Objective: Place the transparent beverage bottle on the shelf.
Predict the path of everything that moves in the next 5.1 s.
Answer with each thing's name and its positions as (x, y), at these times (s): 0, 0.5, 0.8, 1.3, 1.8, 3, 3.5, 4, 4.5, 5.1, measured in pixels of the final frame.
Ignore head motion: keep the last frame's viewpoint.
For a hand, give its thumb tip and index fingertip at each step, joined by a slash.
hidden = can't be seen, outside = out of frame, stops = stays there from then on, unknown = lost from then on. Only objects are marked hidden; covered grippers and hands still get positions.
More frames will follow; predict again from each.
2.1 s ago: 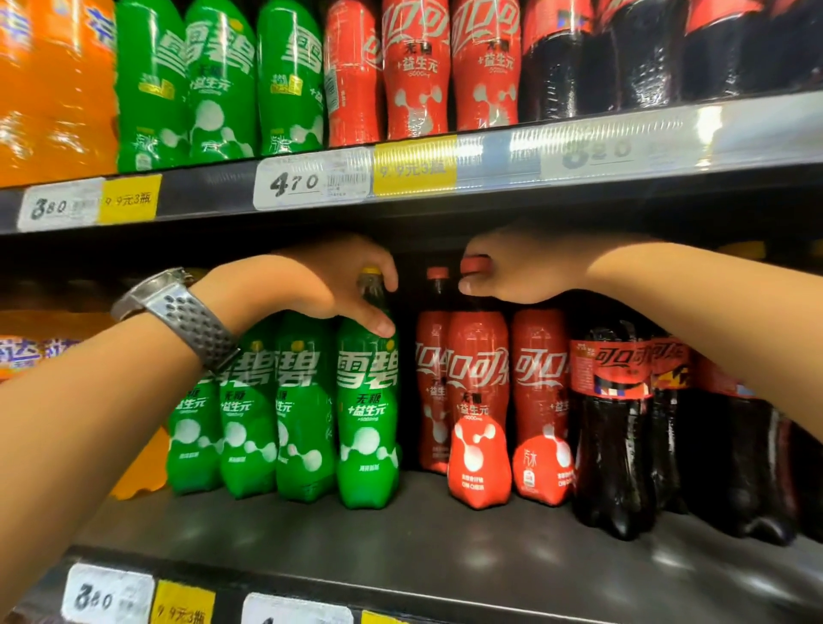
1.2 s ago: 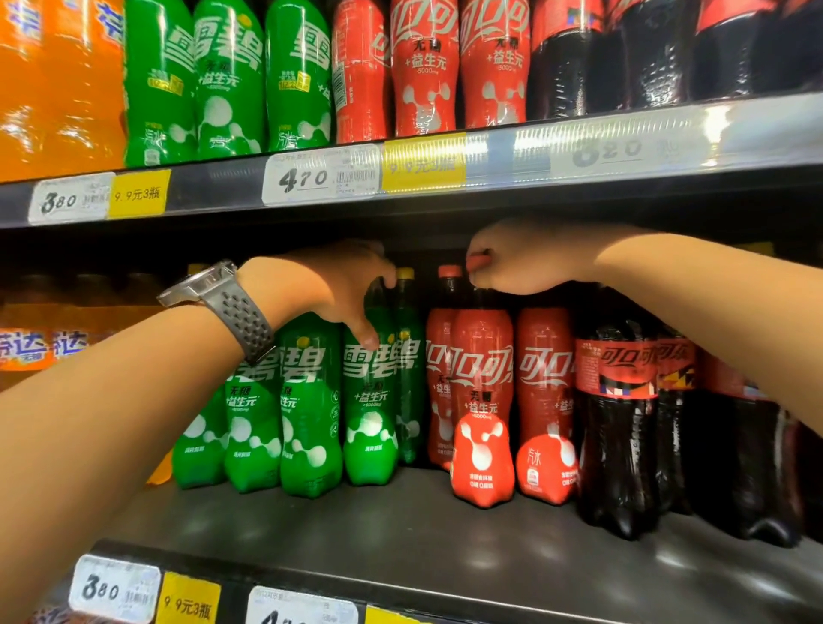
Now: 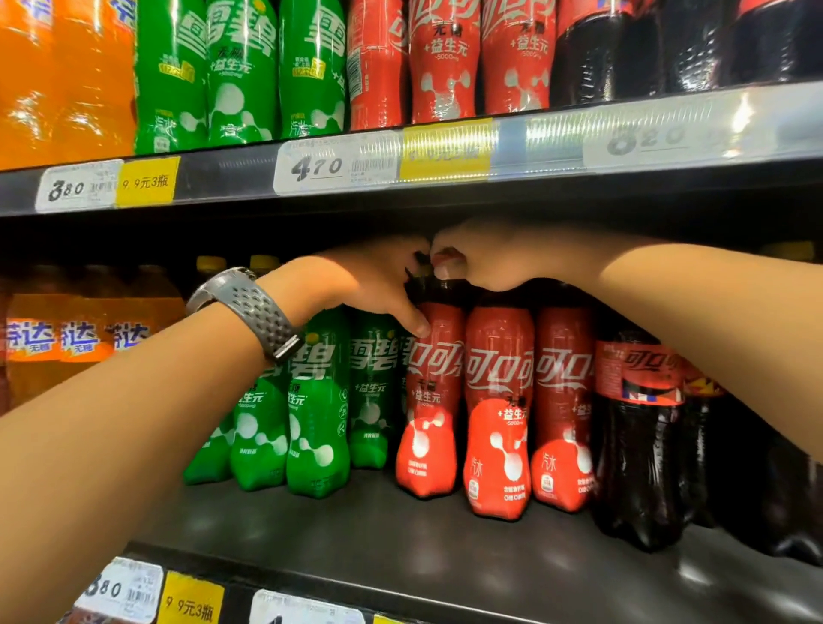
left hand: (433, 338)/(445, 277) (451, 317)/(445, 268) (466, 291)/(445, 269) (384, 281)/(370, 250) (363, 325)/(356, 262) (250, 286)/(255, 234) (245, 288)/(261, 271) (242, 288)/(245, 289) (272, 255)/(269, 256) (266, 253)/(271, 258)
right hand: (434, 268)/(436, 261) (466, 277)/(469, 262) (462, 263)/(479, 267) (489, 236)/(520, 261) (532, 251)/(562, 248) (288, 310)/(328, 237) (290, 322)/(329, 288) (283, 318)/(323, 293) (303, 265)/(322, 260) (324, 239)/(340, 246)

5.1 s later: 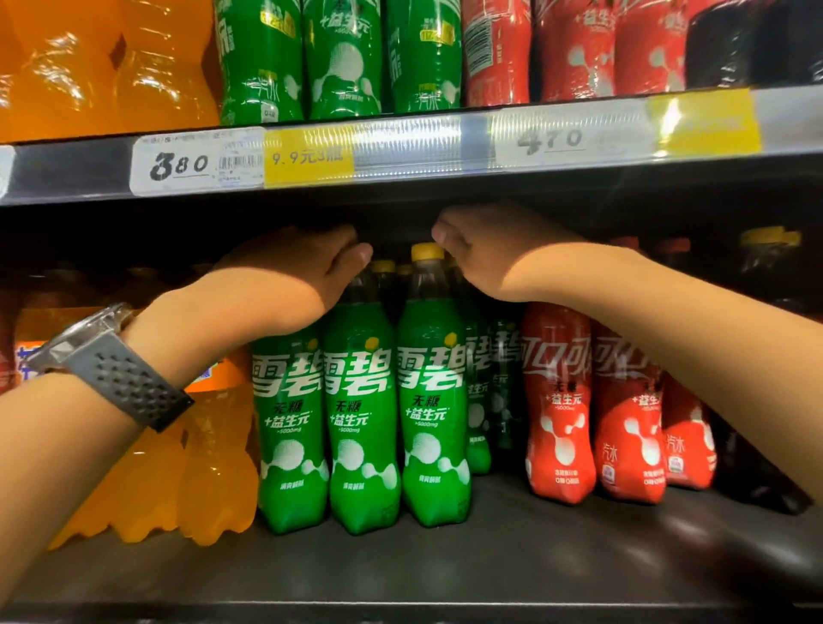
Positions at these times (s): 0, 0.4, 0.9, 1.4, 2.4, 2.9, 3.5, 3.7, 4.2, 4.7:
green Sprite bottle: (477, 386) (477, 384) (493, 389) (496, 387) (516, 412) stops
red Coca-Cola bottle: (688, 418) (688, 418) (688, 418) (688, 418) (688, 418) (777, 375) (733, 375) (720, 375) (702, 376) (674, 392)
dark cola bottle with yellow cap: (772, 410) (772, 410) (772, 410) (772, 410) (772, 410) (777, 381) (788, 378) (790, 379) (805, 378) (802, 378)
left hand: (370, 246)/(356, 252) (473, 288)/(449, 231) (458, 282)/(440, 244) (458, 281)/(447, 241) (547, 239)/(530, 240) (712, 249)/(666, 241) (687, 252)/(670, 247) (679, 248)/(668, 248) (692, 241)/(679, 240) (785, 237)/(757, 243)
right hand: (438, 228)/(440, 236) (459, 277)/(455, 265) (456, 260)/(475, 268) (463, 247)/(480, 258) (648, 227)/(643, 229) (739, 263)/(722, 229) (753, 256)/(738, 245) (750, 256)/(738, 243) (761, 243)/(748, 245) (763, 252)/(768, 243)

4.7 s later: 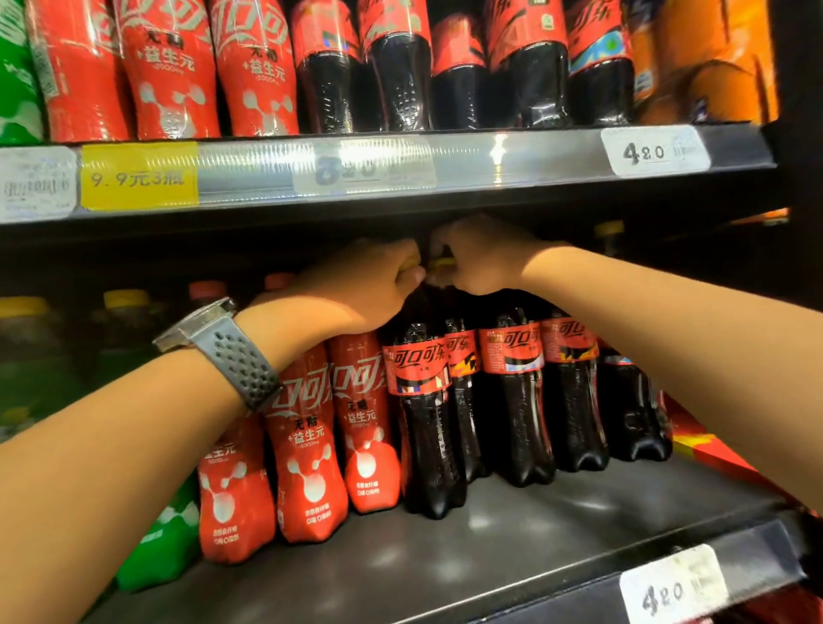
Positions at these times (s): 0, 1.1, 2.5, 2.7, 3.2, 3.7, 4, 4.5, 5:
green Sprite bottle: (165, 521) (165, 521) (165, 521) (165, 521) (165, 521) (165, 521) (165, 521) (133, 447) (127, 449)
dark cola bottle with yellow cap: (422, 396) (413, 395) (407, 418) stops
left hand: (422, 266)/(413, 271) (420, 276)/(389, 284) outside outside outside outside outside (41, 412)/(58, 277) (57, 415)/(83, 290)
right hand: (425, 278)/(438, 269) (428, 276)/(431, 271) (112, 311)/(136, 266) outside outside outside outside (97, 310)/(116, 294) (84, 292)/(108, 296)

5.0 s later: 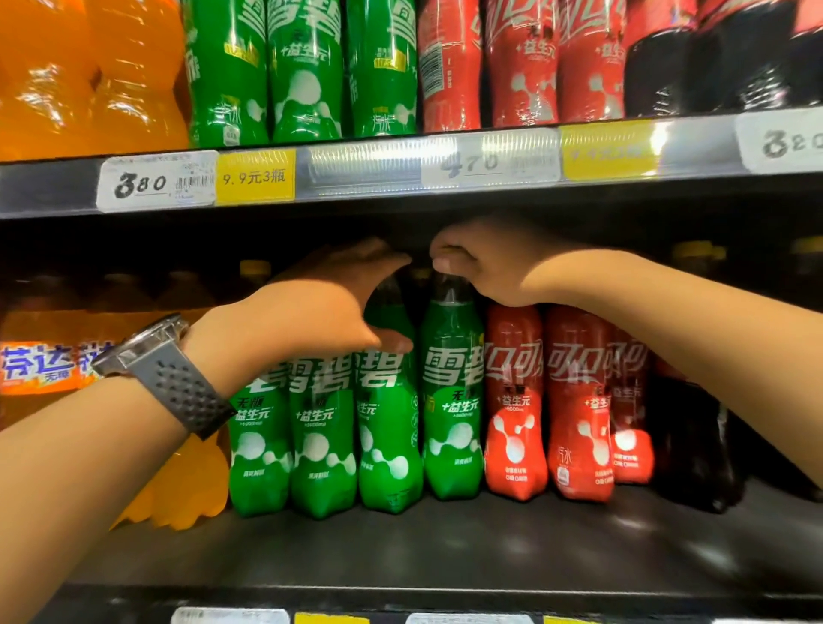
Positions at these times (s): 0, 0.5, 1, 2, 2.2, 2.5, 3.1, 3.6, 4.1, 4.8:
green Sprite bottle: (453, 386) (453, 387) (458, 408) stops
red Coca-Cola bottle: (629, 399) (629, 399) (629, 399) (629, 399) (629, 399) (629, 399) (609, 385) (615, 392) hidden hidden
dark cola bottle with yellow cap: (697, 412) (697, 412) (697, 412) (697, 412) (697, 412) (701, 387) (671, 384) (659, 379) (665, 378) (657, 381)
dark cola bottle with yellow cap: hidden hidden hidden (771, 368) (771, 368) (771, 368) (771, 368) (771, 368) (746, 369) (730, 377)
left hand: (412, 350)/(413, 252) (415, 350)/(416, 254) (452, 296)/(450, 245) (528, 266)/(514, 266) (573, 267)/(550, 242) (629, 317)/(623, 247) (623, 264)/(605, 270) (644, 245)/(629, 242) (660, 256)/(657, 253) (658, 258)/(643, 239)
right hand: (432, 254)/(431, 259) (433, 247)/(431, 247) (453, 248)/(451, 245) (590, 238)/(589, 248) (628, 259)/(626, 238) (712, 331)/(651, 246) (664, 322)/(630, 250) (653, 277)/(636, 245) (694, 261)/(693, 258) (778, 249)/(761, 251)

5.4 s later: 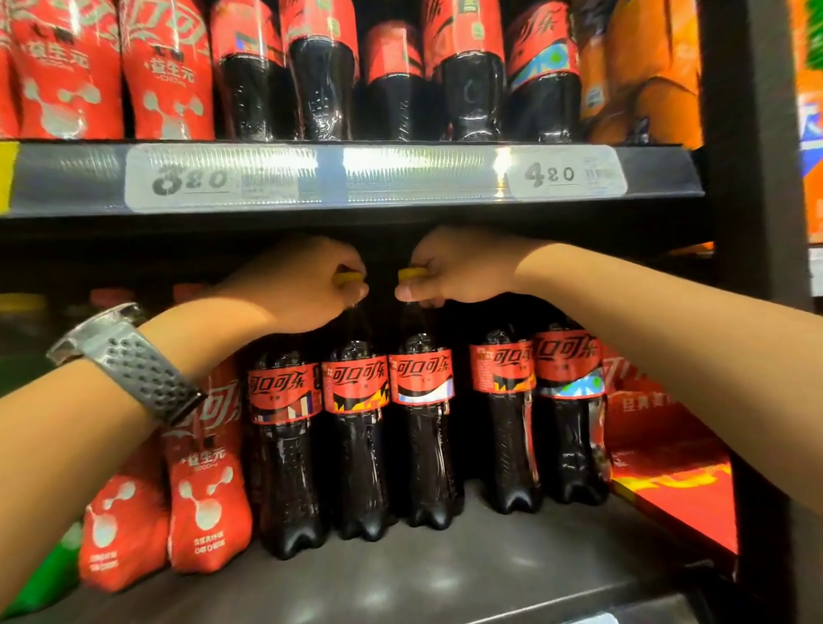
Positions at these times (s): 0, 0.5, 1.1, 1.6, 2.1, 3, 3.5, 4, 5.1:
dark cola bottle with yellow cap: (285, 422) (285, 422) (285, 422) (279, 422) (282, 421) (247, 405) hidden hidden hidden
dark cola bottle with yellow cap: (505, 391) (500, 390) (480, 397) (480, 397) (480, 397) (480, 397) hidden hidden hidden
dark cola bottle with yellow cap: (571, 387) (571, 387) (566, 385) (544, 386) (544, 386) (525, 386) hidden hidden hidden
left hand: (367, 287)/(365, 283) (422, 285)/(414, 281) (366, 272)/(346, 288) (320, 294)/(297, 299) (296, 291)/(293, 299) (279, 323)/(313, 242) outside outside outside/(438, 3)
right hand: (391, 290)/(426, 302) (472, 277)/(480, 273) (522, 278)/(535, 267) (525, 263)/(513, 259) (526, 277)/(523, 266) (407, 330)/(375, 279) outside outside outside

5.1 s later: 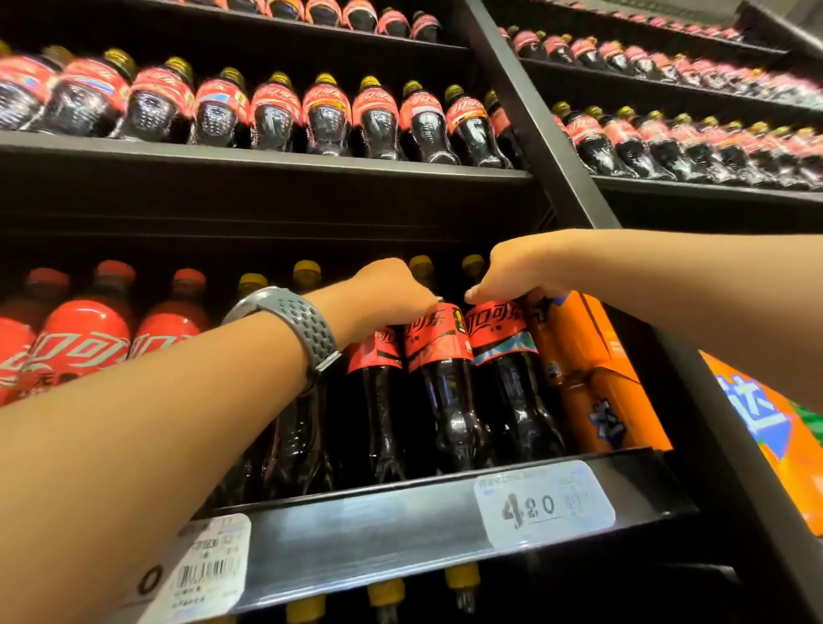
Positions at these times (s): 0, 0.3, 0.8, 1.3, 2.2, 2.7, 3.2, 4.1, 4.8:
dark cola bottle with yellow cap: (302, 412) (302, 412) (301, 372) (299, 370) (309, 372) (312, 368) (310, 370) (325, 368) (325, 368)
left hand: (439, 299)/(407, 307) (452, 300)/(411, 290) (382, 286)/(364, 280) (387, 295)/(369, 286) (326, 274)/(319, 269) (330, 268)/(317, 263) (243, 270)/(251, 266) (194, 261)/(208, 253) (77, 255)/(97, 242)
right hand: (459, 302)/(484, 296) (468, 309)/(507, 297) (416, 281)/(426, 268) (384, 285)/(380, 263) (371, 279)/(371, 272) (372, 277)/(376, 266) (303, 265)/(303, 258) (244, 276)/(270, 267) (178, 247)/(204, 245)

